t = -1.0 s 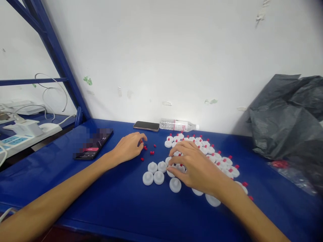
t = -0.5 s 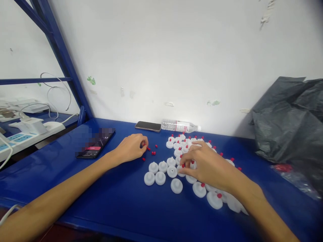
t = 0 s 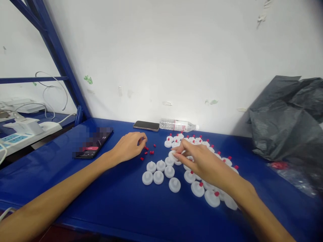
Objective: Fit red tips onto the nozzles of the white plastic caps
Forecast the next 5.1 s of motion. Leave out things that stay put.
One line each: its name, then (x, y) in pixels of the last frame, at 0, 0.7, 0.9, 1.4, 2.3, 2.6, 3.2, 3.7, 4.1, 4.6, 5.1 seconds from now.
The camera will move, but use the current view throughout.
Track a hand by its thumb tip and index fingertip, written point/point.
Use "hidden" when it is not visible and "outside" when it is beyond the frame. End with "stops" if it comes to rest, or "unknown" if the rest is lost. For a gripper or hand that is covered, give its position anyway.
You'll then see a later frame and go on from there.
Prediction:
white plastic nozzle cap: (175, 165) (171, 157) (170, 158) (168, 156) (180, 161) (180, 171) stops
white plastic nozzle cap: hidden hidden hidden hidden hidden hidden hidden (177, 150) (173, 161) (171, 156) (167, 155)
small red tip: (146, 148) (168, 156) (165, 159) hidden hidden hidden hidden hidden hidden hidden hidden
left hand: (144, 140)/(146, 143) (164, 163)/(168, 151) (163, 161)/(167, 158) (160, 152)/(162, 153) (145, 140)/(148, 142) (144, 143)/(148, 140) (147, 141)/(150, 140) (154, 148)/(158, 144) (163, 161)/(163, 157) (161, 155)/(161, 159) (161, 148)/(152, 161)

